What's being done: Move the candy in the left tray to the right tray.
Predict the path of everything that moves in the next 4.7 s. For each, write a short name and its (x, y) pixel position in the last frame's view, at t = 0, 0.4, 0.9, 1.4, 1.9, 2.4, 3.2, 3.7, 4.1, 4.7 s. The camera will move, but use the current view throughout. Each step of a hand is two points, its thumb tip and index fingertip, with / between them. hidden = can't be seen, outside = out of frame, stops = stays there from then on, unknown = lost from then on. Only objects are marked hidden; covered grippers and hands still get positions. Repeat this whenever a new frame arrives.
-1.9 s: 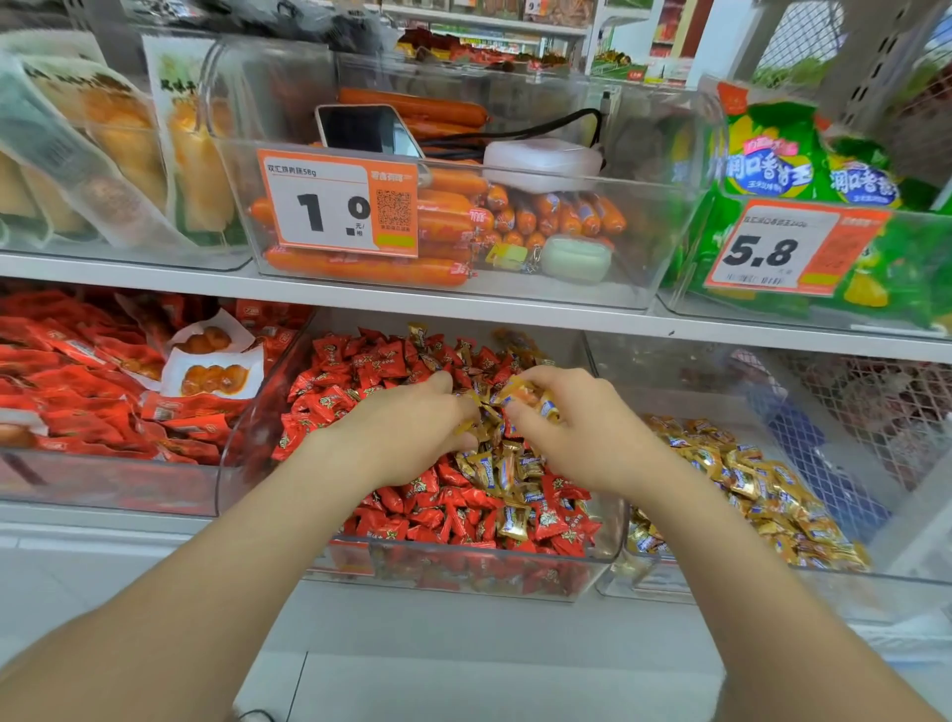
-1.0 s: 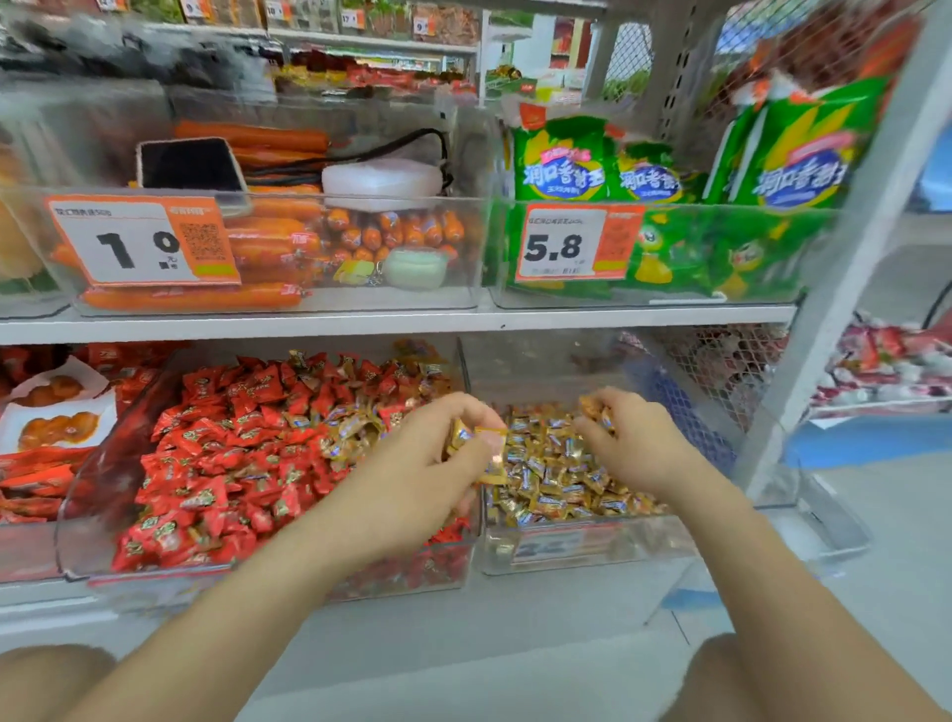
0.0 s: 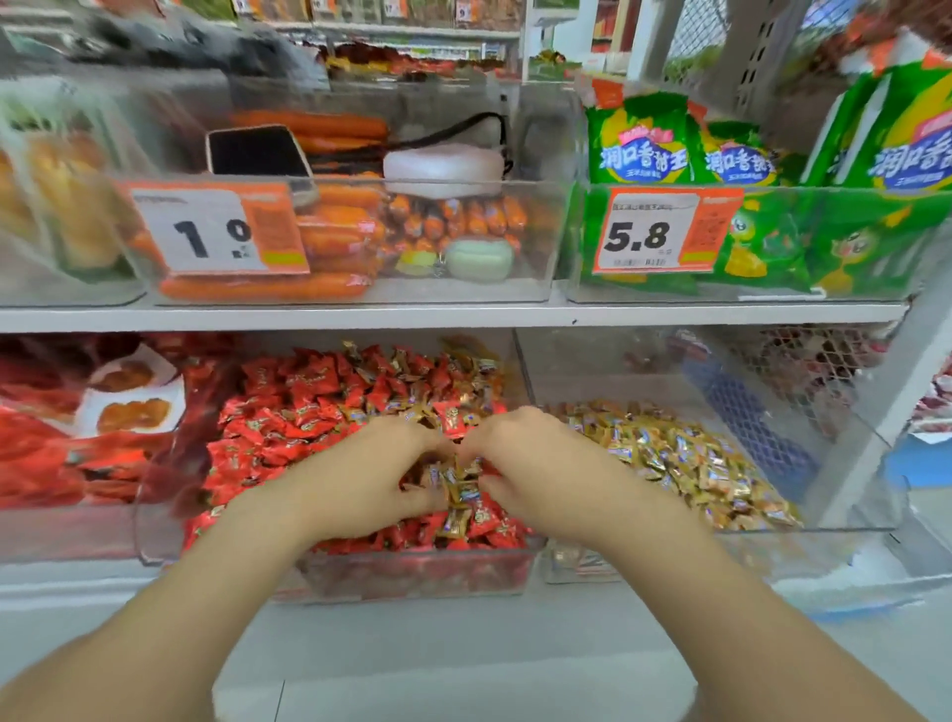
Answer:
bunch of gold-wrapped candies: hidden hidden (446, 420) (415, 415) (449, 390) (458, 449) (475, 411) (499, 401) (477, 410) (471, 408)
left hand: (442, 499)/(457, 473) (400, 449)/(402, 463) (361, 403)/(364, 409) (388, 406)/(396, 410) (350, 390)/(354, 422) (386, 428)/(372, 428) (429, 486)/(436, 435) (436, 460)/(433, 430) (397, 404)/(392, 413) (384, 378)/(336, 430)
right hand: (491, 471)/(460, 463) (446, 519)/(438, 468) (429, 424)/(426, 428) (415, 382)/(398, 397) (431, 397)/(427, 384) (423, 453)/(455, 465) (449, 415)/(468, 416) (480, 401)/(459, 414) (472, 408)/(442, 409) (441, 470)/(445, 464)

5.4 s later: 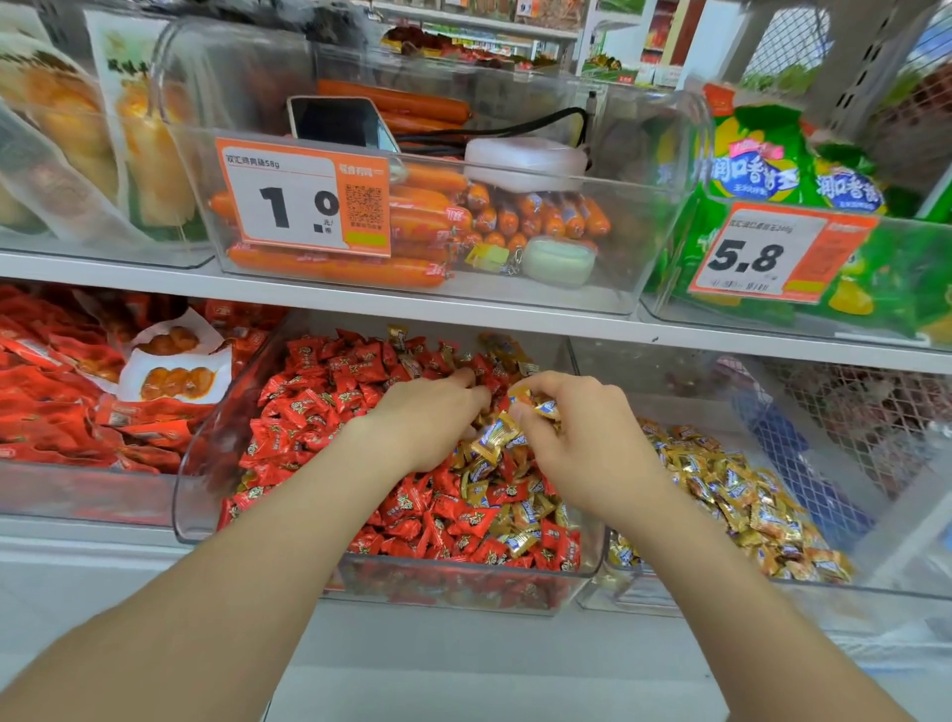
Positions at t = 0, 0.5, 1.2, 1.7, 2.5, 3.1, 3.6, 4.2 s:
bunch of gold-wrapped candies: (521, 412) (599, 420) hidden hidden hidden hidden hidden hidden
bunch of gold-wrapped candies: hidden (475, 395) (724, 463) hidden hidden hidden hidden hidden
left hand: (467, 422)/(480, 401) (489, 392)/(500, 405) (776, 483)/(717, 428) (564, 462)/(574, 448) (438, 511)/(378, 414) (441, 506)/(412, 406) (439, 498)/(433, 378) (413, 437)/(396, 423)
right hand: (515, 399)/(511, 386) (607, 404)/(608, 414) (769, 469)/(753, 452) (665, 464)/(628, 466) (472, 463)/(495, 405) (464, 466)/(459, 412) (500, 462)/(443, 383) (490, 458)/(466, 412)

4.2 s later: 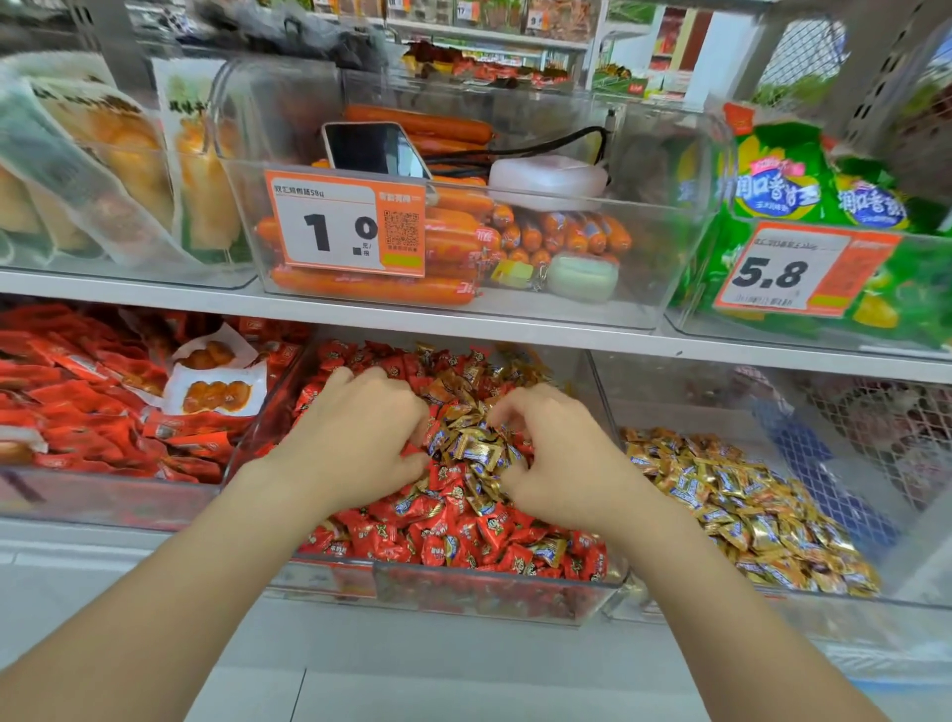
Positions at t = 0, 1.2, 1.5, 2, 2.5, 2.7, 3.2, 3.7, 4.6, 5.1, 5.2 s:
bunch of gold-wrapped candies: hidden (563, 413) (578, 419) (558, 422) (533, 446) (525, 456) (534, 440) (544, 422) hidden hidden hidden
bunch of gold-wrapped candies: hidden hidden hidden (488, 415) (468, 416) (469, 419) (470, 427) (471, 435) (780, 496) hidden hidden
left hand: (442, 449)/(425, 435) (512, 477)/(521, 423) (510, 473)/(502, 437) (487, 417)/(482, 423) (450, 403)/(420, 430) (470, 430)/(425, 446) (464, 516)/(470, 476) (486, 450)/(470, 439) (817, 506)/(788, 503) (689, 495)/(671, 502) (557, 456)/(562, 459)
right hand: (517, 469)/(492, 424) (565, 415)/(555, 411) (562, 413)/(595, 452) (535, 409)/(541, 425) (508, 440)/(546, 471) (478, 499)/(549, 479) (488, 508)/(493, 475) (515, 420)/(517, 429) (838, 519)/(777, 443) (740, 472)/(705, 458) (665, 469)/(625, 454)

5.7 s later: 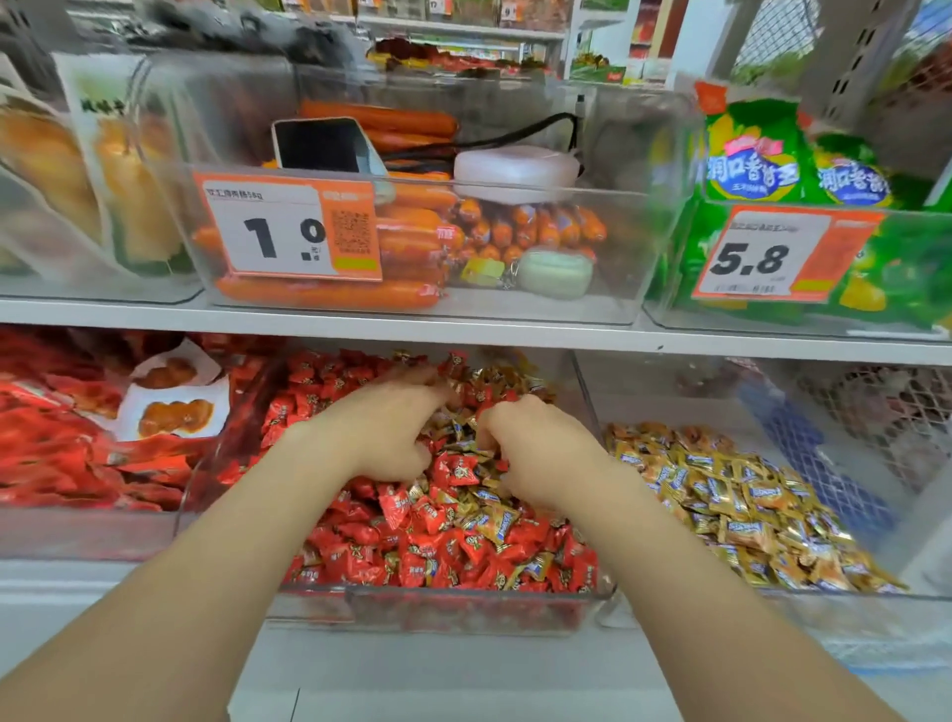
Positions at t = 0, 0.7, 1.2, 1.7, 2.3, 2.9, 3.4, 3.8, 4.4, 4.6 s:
bunch of gold-wrapped candies: hidden hidden (470, 412) (506, 426) (518, 423) (722, 459) hidden hidden hidden hidden
bunch of gold-wrapped candies: hidden hidden hidden hidden (426, 433) (652, 510) hidden hidden hidden hidden
left hand: (417, 447)/(457, 400) (419, 391)/(430, 383) (444, 429)/(427, 431) (402, 492)/(431, 448) (427, 408)/(415, 424) (655, 482)/(679, 500) (778, 516)/(733, 478) (452, 477)/(492, 474) (381, 461)/(425, 436) (444, 484)/(468, 435)
right hand: (515, 471)/(489, 443) (493, 468)/(435, 409) (457, 429)/(453, 393) (498, 425)/(492, 427) (513, 412)/(514, 430) (725, 469)/(712, 447) (852, 488)/(818, 465) (630, 504)/(587, 499) (504, 499)/(450, 440) (482, 472)/(461, 431)

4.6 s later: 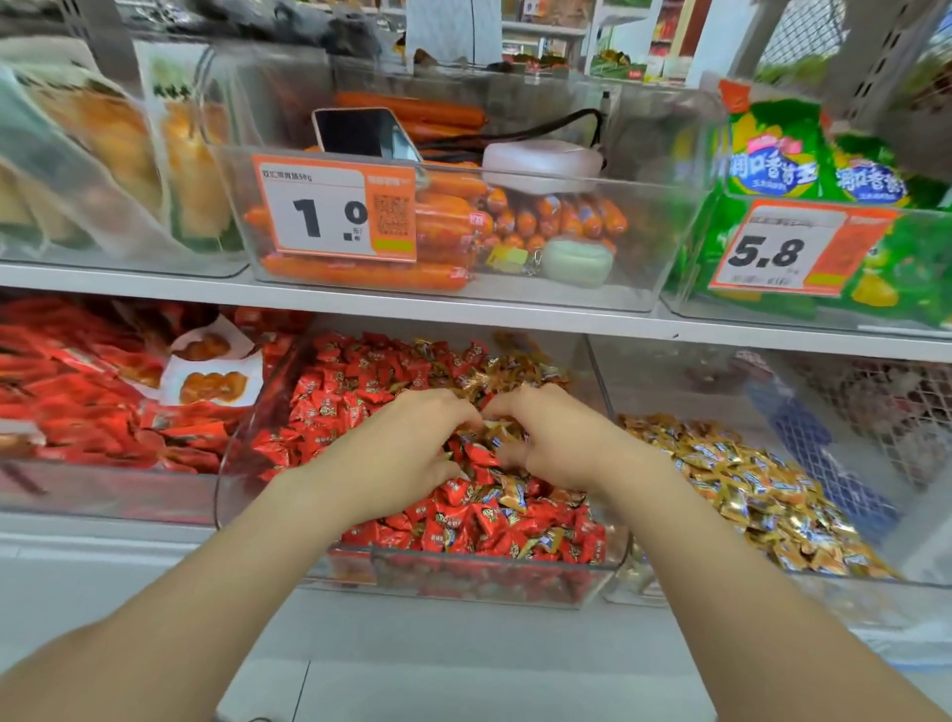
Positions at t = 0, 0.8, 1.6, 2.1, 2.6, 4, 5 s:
bunch of gold-wrapped candies: hidden (548, 411) (526, 420) (513, 426) (519, 431) (565, 460) (559, 448)
bunch of gold-wrapped candies: hidden (457, 431) (439, 426) (427, 423) hidden hidden hidden
left hand: (461, 460)/(485, 416) (479, 441)/(467, 442) (470, 484)/(464, 480) (410, 409)/(427, 421) (442, 432)/(474, 414) (445, 414)/(429, 446) (447, 416)/(399, 453)
right hand: (497, 451)/(478, 412) (521, 381)/(520, 420) (500, 493)/(498, 476) (491, 413)/(484, 418) (503, 396)/(497, 406) (552, 479)/(563, 454) (573, 450)/(526, 435)

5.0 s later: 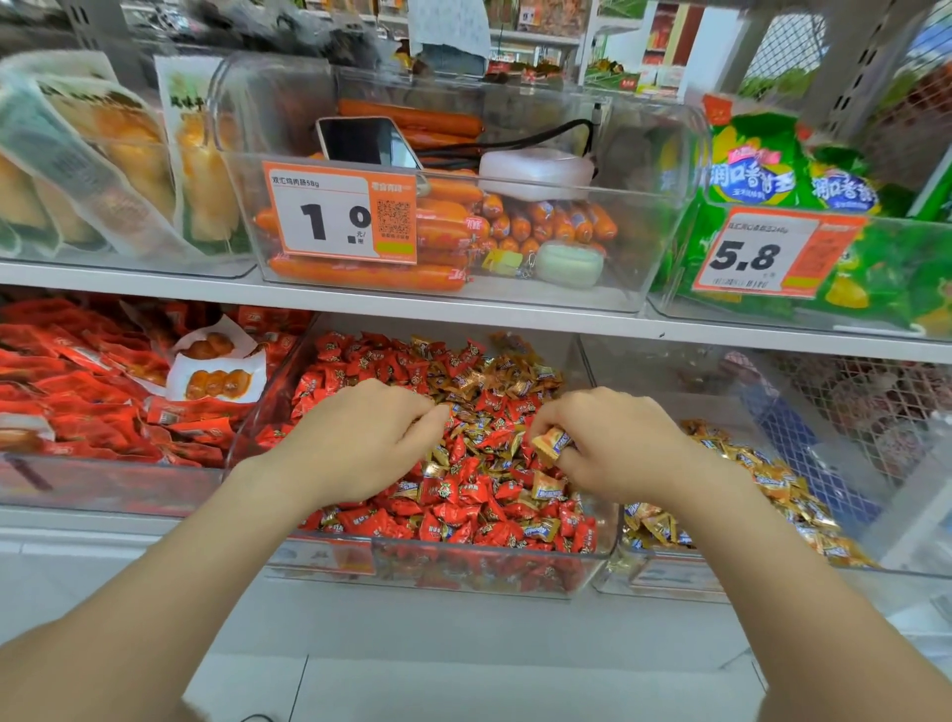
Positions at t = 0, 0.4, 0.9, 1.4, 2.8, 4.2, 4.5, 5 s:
bunch of gold-wrapped candies: (552, 444) (544, 444) (524, 441) (669, 416) hidden hidden hidden hidden
bunch of gold-wrapped candies: hidden hidden (454, 436) (532, 442) hidden hidden hidden hidden
gold-wrapped candy: hidden hidden hidden hidden hidden (393, 401) (387, 425) hidden
gold-wrapped candy: hidden hidden hidden hidden hidden (443, 403) (481, 431) hidden
left hand: (445, 413)/(398, 448) (445, 443)/(444, 453) (459, 442)/(451, 439) (544, 444)/(538, 451) (371, 457)/(430, 400) (387, 402)/(370, 405) (386, 412)/(407, 423) (359, 448)/(389, 477)
right hand: (566, 446)/(521, 431) (567, 441)/(581, 447) (566, 454)/(560, 453) (668, 393)/(665, 409) (547, 481)/(518, 457) (454, 393)/(463, 421) (483, 392)/(454, 400) (435, 455)/(444, 424)

